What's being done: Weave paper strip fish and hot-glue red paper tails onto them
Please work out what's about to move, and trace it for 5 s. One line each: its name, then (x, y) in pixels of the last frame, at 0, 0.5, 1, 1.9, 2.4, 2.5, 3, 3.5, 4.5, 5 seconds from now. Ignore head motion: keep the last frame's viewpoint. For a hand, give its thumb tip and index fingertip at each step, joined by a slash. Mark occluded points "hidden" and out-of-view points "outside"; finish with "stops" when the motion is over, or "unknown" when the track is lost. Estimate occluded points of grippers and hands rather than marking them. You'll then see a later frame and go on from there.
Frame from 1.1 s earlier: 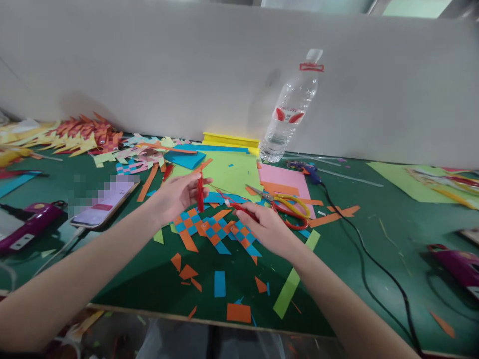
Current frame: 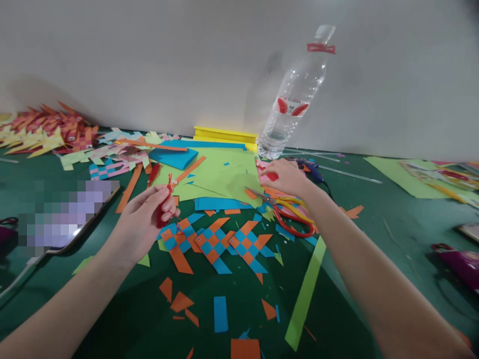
red tassel: (162, 209) (163, 210) (164, 210) (174, 220) (176, 225) (174, 223) (175, 215) (160, 178) (173, 184) (173, 184)
left hand: (172, 190)/(166, 201) (171, 191)/(165, 205) (173, 191)/(168, 206) (184, 202)/(179, 212) (187, 205)/(183, 212) (185, 202)/(181, 208) (182, 200)/(184, 200) (176, 179)/(177, 179) (223, 276)/(229, 273) (212, 274)/(219, 277)
right hand: (261, 181)/(260, 177) (263, 185)/(262, 187) (269, 181)/(267, 184) (204, 249)/(202, 221) (215, 240)/(216, 249) (225, 236)/(226, 245) (251, 222)/(250, 225) (255, 221)/(259, 226) (237, 231)/(242, 235) (215, 201)/(220, 193)

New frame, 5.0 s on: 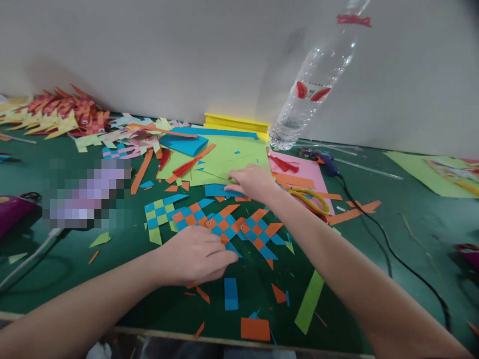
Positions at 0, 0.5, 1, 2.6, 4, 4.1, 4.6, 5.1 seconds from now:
blue hot glue gun: (323, 159) (323, 159) (323, 159) (321, 156) (286, 150) (298, 147) (319, 153) (313, 156)
left hand: (226, 256)/(232, 260) (223, 278)/(236, 270) (271, 334)/(265, 334) (284, 318)/(270, 314) (279, 308)/(265, 304) stops
right hand: (227, 188)/(232, 181) (299, 177)/(296, 178) (320, 185)/(319, 187) (319, 160)/(332, 162) (286, 169)/(299, 151) (298, 167)/(312, 150) (316, 162)/(327, 155) (308, 160)/(320, 155)

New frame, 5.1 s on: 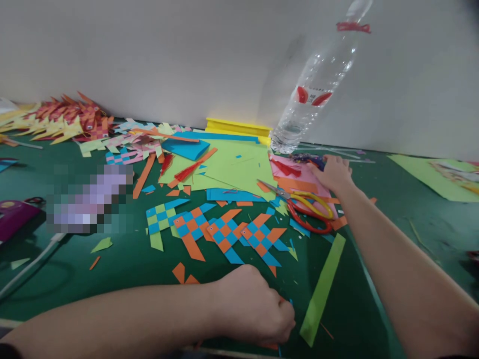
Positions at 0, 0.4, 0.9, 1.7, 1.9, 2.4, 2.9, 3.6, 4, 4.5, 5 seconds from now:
left hand: (286, 320)/(271, 315) (270, 315)/(245, 314) (123, 185)/(114, 197) (140, 193)/(138, 196) (140, 193)/(139, 195) (149, 198)/(152, 204) (160, 203)/(161, 198) (183, 198)/(188, 200) (185, 200)/(187, 201) (182, 199)/(182, 200) (177, 196)/(179, 197)
right hand: (310, 164)/(323, 159) (306, 179)/(305, 172) (285, 219)/(280, 216) (268, 218)/(260, 213) (267, 219)/(259, 215) (268, 216)/(261, 215) (270, 215)/(264, 217) (271, 216)/(263, 218) stops

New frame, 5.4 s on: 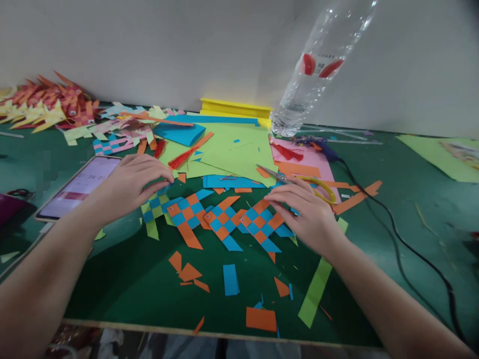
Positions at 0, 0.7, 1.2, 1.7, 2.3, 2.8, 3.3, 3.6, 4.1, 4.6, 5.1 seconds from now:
chain of woven paper fish: (220, 219) (220, 218) (219, 215) (220, 211) (220, 185) (222, 207) (222, 216) stops
left hand: (168, 182)/(171, 183) (164, 180)/(169, 181) (163, 179)/(168, 179) (162, 179)/(167, 179) (142, 172)/(153, 168) (164, 199)/(165, 197) (128, 177)/(142, 186) (145, 171)/(147, 180) (145, 165)/(140, 176) (148, 167)/(143, 174) (148, 169)/(147, 173)
right hand: (274, 201)/(266, 201) (279, 200)/(269, 200) (280, 199)/(271, 200) (285, 198)/(275, 196) (297, 193)/(293, 190) (296, 215)/(289, 212) (315, 195)/(302, 195) (302, 193)/(293, 194) (315, 180)/(306, 181) (311, 181)/(302, 180) (306, 184)/(299, 183)

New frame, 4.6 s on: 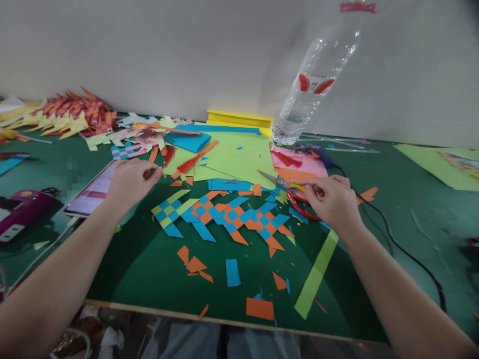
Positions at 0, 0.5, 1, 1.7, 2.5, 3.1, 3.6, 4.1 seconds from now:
thin red string loop: (232, 182) (232, 182) (232, 182) (232, 182) (238, 178) (216, 165) (160, 194) (149, 203)
left hand: (160, 170)/(156, 177) (160, 172)/(159, 176) (160, 168)/(159, 174) (140, 158)/(144, 172) (234, 175)/(236, 180) (215, 163)/(212, 165) (157, 200)/(156, 202) (133, 195)/(139, 198)
right hand: (307, 185)/(299, 185) (302, 188)/(296, 187) (316, 177)/(313, 175) (306, 153)/(334, 154) (315, 156)/(326, 158) stops

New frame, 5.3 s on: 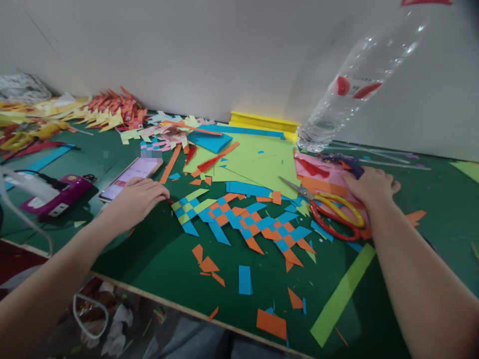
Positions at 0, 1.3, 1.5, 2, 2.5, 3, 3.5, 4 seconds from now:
left hand: (164, 194)/(166, 200) (163, 205)/(167, 203) (164, 207)/(167, 203) (164, 204)/(163, 207) (164, 199)/(163, 202) (162, 203)/(162, 205) (162, 207)/(162, 204) (167, 207)/(167, 204)

